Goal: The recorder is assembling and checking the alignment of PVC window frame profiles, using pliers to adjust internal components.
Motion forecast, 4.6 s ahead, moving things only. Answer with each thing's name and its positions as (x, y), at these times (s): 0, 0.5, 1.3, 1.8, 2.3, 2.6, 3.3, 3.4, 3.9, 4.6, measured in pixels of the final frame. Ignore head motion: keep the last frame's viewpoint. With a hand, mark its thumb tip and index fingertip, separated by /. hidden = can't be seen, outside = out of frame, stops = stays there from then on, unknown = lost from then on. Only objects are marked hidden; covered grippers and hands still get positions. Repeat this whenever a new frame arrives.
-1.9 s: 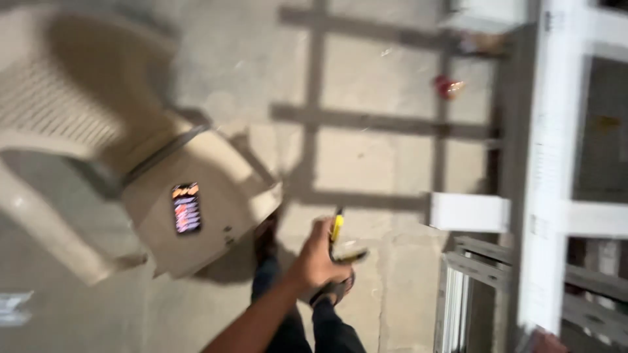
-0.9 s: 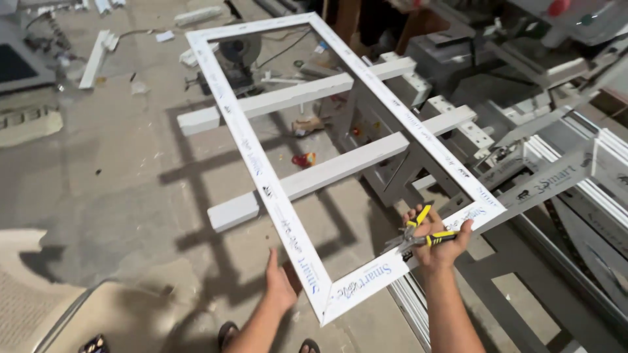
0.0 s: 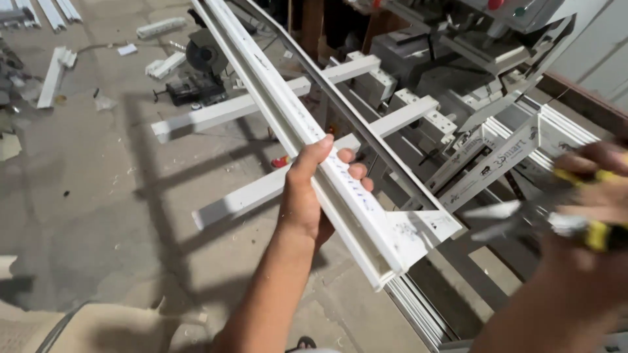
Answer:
yellow and black handled snips: (554, 214) (465, 308) (390, 309) (385, 308) (437, 316) (437, 304) (416, 310) (411, 310) (374, 307) (445, 315)
white uPVC window frame: (289, 123) (288, 129) (283, 132) (282, 131) (282, 132) (278, 133) (271, 128) (273, 127) (275, 131) (282, 131)
left hand: (327, 140)/(342, 158) (315, 148)/(323, 151) (306, 153)/(314, 156) (302, 153)/(312, 156) (306, 152)/(317, 153) (302, 153)/(311, 154) (292, 149)/(302, 154) (292, 151)/(305, 152) (295, 152)/(307, 150) (302, 150)/(312, 151)
right hand: outside/(626, 144) outside/(611, 336) outside (512, 348)/(473, 320) (569, 309)/(505, 343) (544, 289)/(554, 289) outside outside outside outside

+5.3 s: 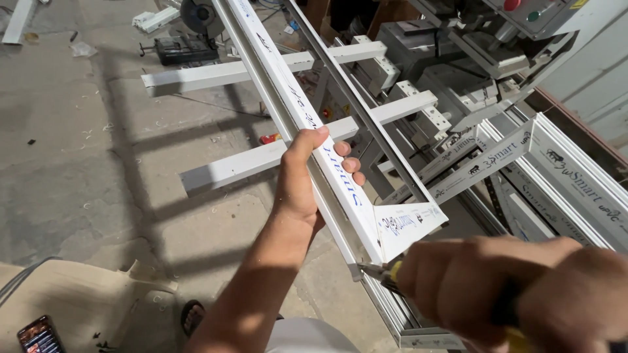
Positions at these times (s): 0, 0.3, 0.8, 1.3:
yellow and black handled snips: (397, 277) (448, 257) (435, 288) (429, 303)
left hand: (321, 129)/(327, 133) (321, 130)/(327, 134) (305, 122)/(314, 126) (309, 121)/(319, 123)
right hand: (514, 331)/(541, 333) (523, 221)/(446, 230) unknown

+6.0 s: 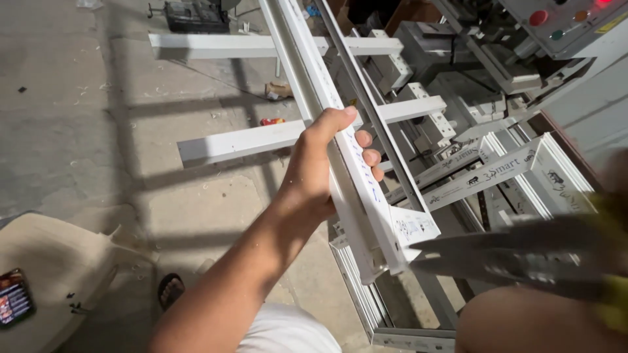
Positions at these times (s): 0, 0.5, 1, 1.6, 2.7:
yellow and black handled snips: hidden hidden (434, 304) (417, 297) (433, 309)

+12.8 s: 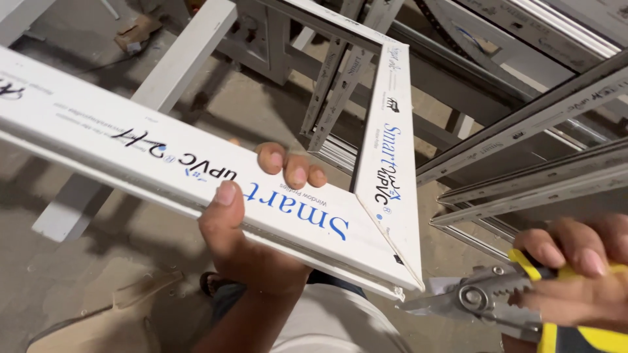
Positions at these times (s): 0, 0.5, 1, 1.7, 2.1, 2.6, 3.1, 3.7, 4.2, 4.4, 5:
yellow and black handled snips: hidden (515, 309) (513, 310) (508, 277) (505, 287) (503, 275) (494, 254) (464, 231) (451, 217) (435, 216) (569, 281)
white uPVC window frame: (172, 157) (185, 154) (185, 155) (185, 153) (186, 150) (183, 155) (183, 146) (186, 148) (188, 153) stops
left hand: (230, 194)/(243, 139) (238, 189)/(248, 139) (243, 186)/(246, 138) (241, 181)/(250, 137) (238, 185)/(249, 135) (240, 183)/(247, 139) (236, 181)/(248, 131) (238, 177)/(254, 138) (238, 186)/(250, 139) (239, 187)/(252, 142) (231, 186)/(244, 140)

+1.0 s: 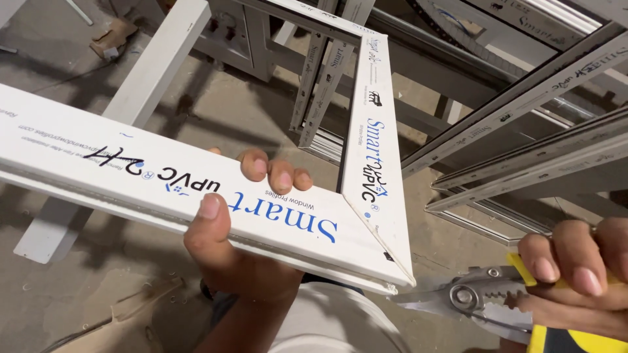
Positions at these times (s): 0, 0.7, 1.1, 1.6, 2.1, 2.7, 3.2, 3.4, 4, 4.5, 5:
yellow and black handled snips: (502, 302) (496, 269) (493, 280) (490, 267) (480, 247) (449, 225) (437, 213) (422, 211) (556, 269) (479, 275) (468, 256)
white uPVC window frame: (157, 172) (156, 169) (156, 167) (153, 172) (152, 163) (155, 164) (158, 170) (161, 172) (161, 170) (164, 158) (161, 161)
right hand: outside/(623, 273) (626, 210)/(585, 187) (612, 228)/(596, 209) (615, 198)/(590, 198) outside/(565, 202) (562, 154)/(498, 181) (539, 123)/(472, 152) (496, 128)/(445, 154) (608, 215)/(542, 214) (605, 241)/(583, 220) (617, 216)/(535, 214)

